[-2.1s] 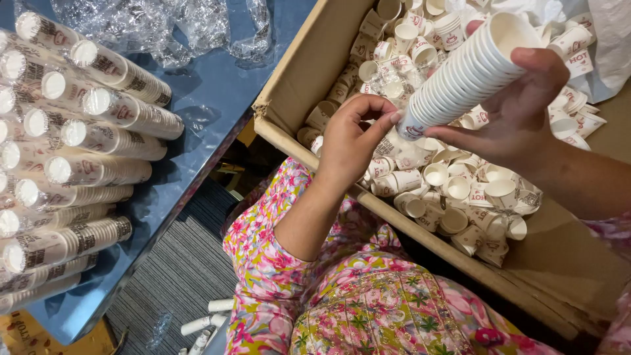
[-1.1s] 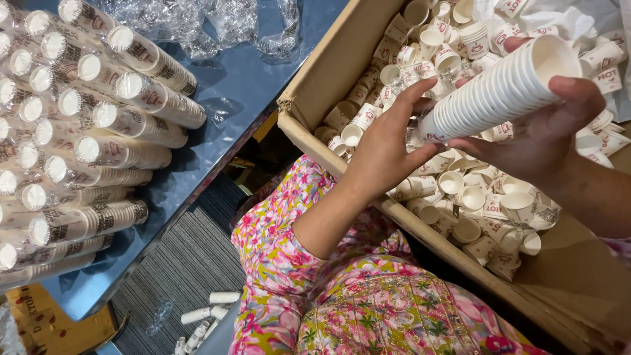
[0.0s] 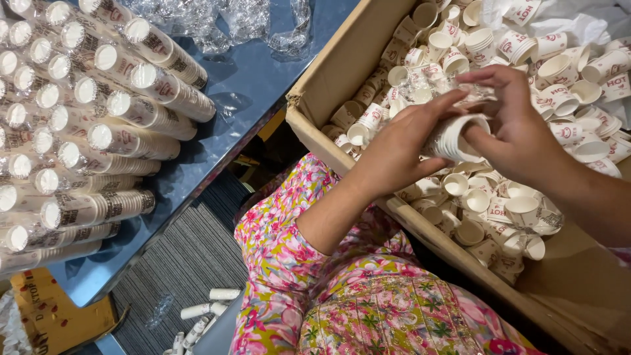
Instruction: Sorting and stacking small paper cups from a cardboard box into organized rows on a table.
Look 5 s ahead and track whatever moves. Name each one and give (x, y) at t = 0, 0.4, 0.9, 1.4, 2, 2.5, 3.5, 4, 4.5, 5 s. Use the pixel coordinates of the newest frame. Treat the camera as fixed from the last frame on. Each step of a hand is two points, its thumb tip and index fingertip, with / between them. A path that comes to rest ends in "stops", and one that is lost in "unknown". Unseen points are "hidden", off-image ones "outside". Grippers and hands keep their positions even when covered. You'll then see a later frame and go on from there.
tall stack of paper cups: (456, 136) (455, 156) (460, 144) (458, 142) (437, 153) (461, 140) (498, 164) (451, 177) (205, 303) (114, 323)
clear plastic sleeve: (456, 113) (455, 146) (460, 132) (459, 125) (442, 136) (471, 128) (500, 162) (451, 177) (205, 303) (114, 323)
left hand: (448, 162)/(457, 87) (454, 180)/(495, 120) (458, 163)/(474, 111) (455, 131)/(434, 82) (431, 123)/(435, 114) (474, 151)/(466, 112) (487, 154)/(465, 113) (448, 157)/(463, 141) (232, 280)/(182, 284) (139, 311)/(110, 330)
right hand: (471, 126)/(476, 76) (451, 158)/(451, 98) (467, 128)/(477, 120) (471, 126)/(485, 118) (471, 156)/(474, 107) (478, 151)/(493, 113) (506, 96)/(514, 81) (447, 86)/(436, 84) (336, 160)/(319, 144) (355, 186)/(334, 176)

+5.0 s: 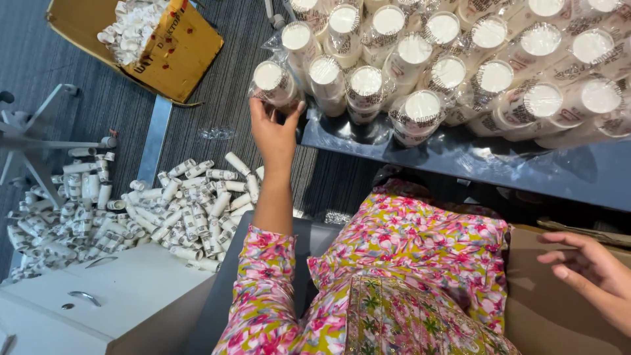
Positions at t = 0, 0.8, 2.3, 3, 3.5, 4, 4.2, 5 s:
tall stack of paper cups: (277, 87) (271, 90) outside stops
clear plastic sleeve: (277, 87) (271, 90) outside stops
left hand: (303, 106)/(272, 88) (286, 113)/(237, 89) outside outside outside outside outside outside
right hand: (559, 270)/(550, 238) (544, 284)/(532, 247) outside outside outside outside outside outside

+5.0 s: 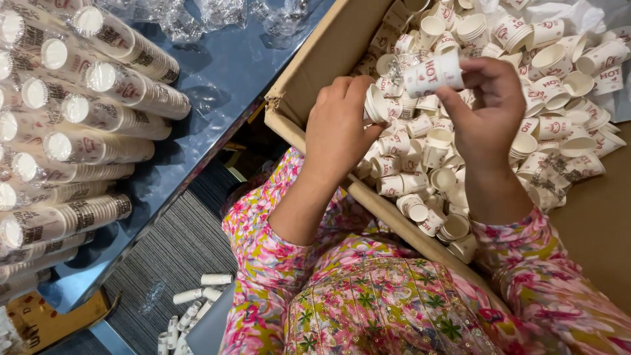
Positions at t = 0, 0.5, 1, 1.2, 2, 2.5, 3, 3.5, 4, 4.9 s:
short stack of paper cups: (375, 105) (385, 102) (378, 96) (373, 95) (376, 90) (375, 90) (372, 89) (390, 106) (392, 99) (383, 97)
small printed paper cup: (434, 74) (389, 100) (380, 92) hidden hidden hidden hidden hidden hidden hidden
small printed paper cup: hidden hidden hidden (420, 85) (377, 86) (377, 85) (374, 84) hidden hidden hidden
small printed paper cup: hidden hidden hidden hidden hidden hidden hidden (409, 97) (397, 96) (386, 91)
left hand: (379, 124)/(371, 83) (386, 130)/(390, 73) (387, 118)/(372, 68) (379, 120)/(364, 60) (378, 112)/(373, 60) (380, 115)/(371, 58) (375, 114)/(367, 61) (384, 136)/(383, 66) (391, 129)/(394, 72) (385, 124)/(380, 70)
right hand: (431, 93)/(452, 67) (405, 103)/(403, 89) (377, 137)/(368, 128) (446, 86)/(441, 85) (362, 120)/(359, 92) (353, 117)/(353, 101) (395, 101)/(398, 92) (416, 85)/(419, 76) (371, 130)/(370, 119) (395, 114)/(401, 104)

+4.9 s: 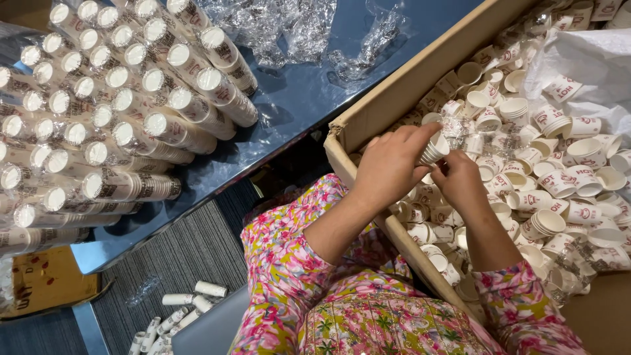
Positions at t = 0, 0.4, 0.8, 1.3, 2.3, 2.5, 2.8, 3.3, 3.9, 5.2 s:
short stack of paper cups: (434, 149) (430, 145) (436, 160) (444, 158) (440, 157) (440, 157) (441, 164) (438, 162) (454, 180) (395, 111)
small printed paper cup: hidden (465, 146) (469, 154) (449, 156) hidden hidden hidden hidden hidden hidden
small printed paper cup: hidden hidden hidden hidden (458, 151) (473, 151) (476, 153) (478, 157) (467, 177) hidden
left hand: (430, 172)/(437, 127) (426, 169)/(435, 108) (424, 183)/(449, 115) (429, 174)/(450, 140) (431, 179)/(442, 133) (431, 181)/(444, 136) (432, 188)/(448, 143) (430, 186)/(443, 139) (440, 200)/(475, 145) (409, 130)/(379, 83)
right hand: (433, 169)/(440, 161) (481, 145)/(488, 137) (486, 144)/(489, 138) (431, 177)/(427, 172) (448, 159)/(467, 133) (482, 155)/(507, 129) (468, 156)/(500, 128) (505, 156)/(496, 146) (474, 176)/(475, 158) (389, 210)/(386, 186)

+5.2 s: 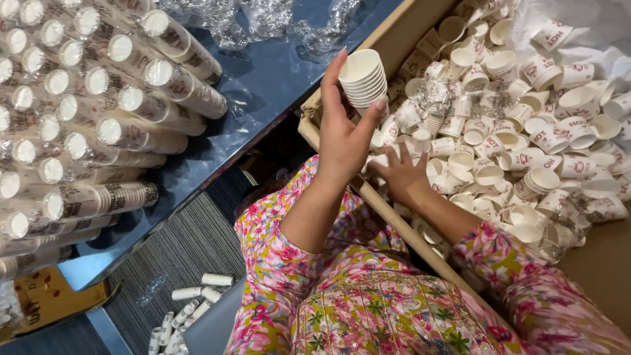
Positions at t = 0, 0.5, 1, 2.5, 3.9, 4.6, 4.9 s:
short stack of paper cups: (364, 83) (368, 83) (383, 89) (416, 129) (429, 120) (432, 129) (429, 131)
small printed paper cup: hidden hidden hidden (440, 96) (444, 112) hidden hidden
small printed paper cup: hidden hidden hidden (512, 98) (498, 112) (472, 125) (443, 128)
left hand: (382, 102)/(343, 53) (385, 102)/(347, 53) (394, 109)/(368, 58) (417, 147)/(424, 108) (424, 147)/(441, 95) (427, 153)/(462, 108) (428, 153)/(437, 98)
right hand: (378, 186)/(372, 162) (381, 126)/(381, 107) (369, 125)/(370, 101) (463, 110)/(480, 74) (460, 118)/(476, 87) (455, 157)/(477, 74) (419, 157)/(445, 85)

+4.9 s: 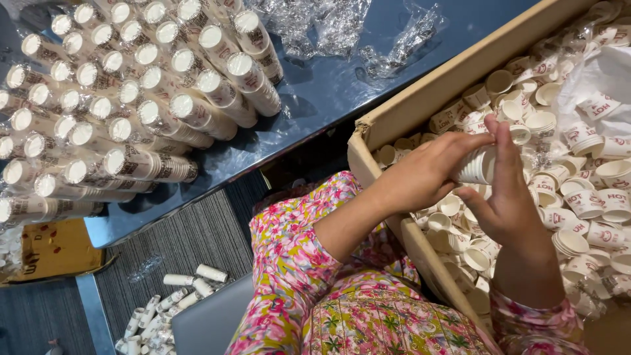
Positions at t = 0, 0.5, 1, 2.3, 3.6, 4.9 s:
short stack of paper cups: (475, 165) (473, 149) (465, 140) (466, 152) (460, 138) (459, 138)
small printed paper cup: (490, 165) (486, 141) (477, 131) hidden hidden hidden
left hand: (466, 186)/(490, 136) (455, 174)/(483, 126) (455, 166)/(470, 115) (448, 176)/(479, 120) (446, 166)/(476, 113) (437, 165)/(465, 110)
right hand: (459, 187)/(505, 125) (399, 190)/(399, 166) (450, 169)/(463, 137) (552, 165)/(564, 134) (542, 148)/(572, 140) (538, 142)/(557, 122)

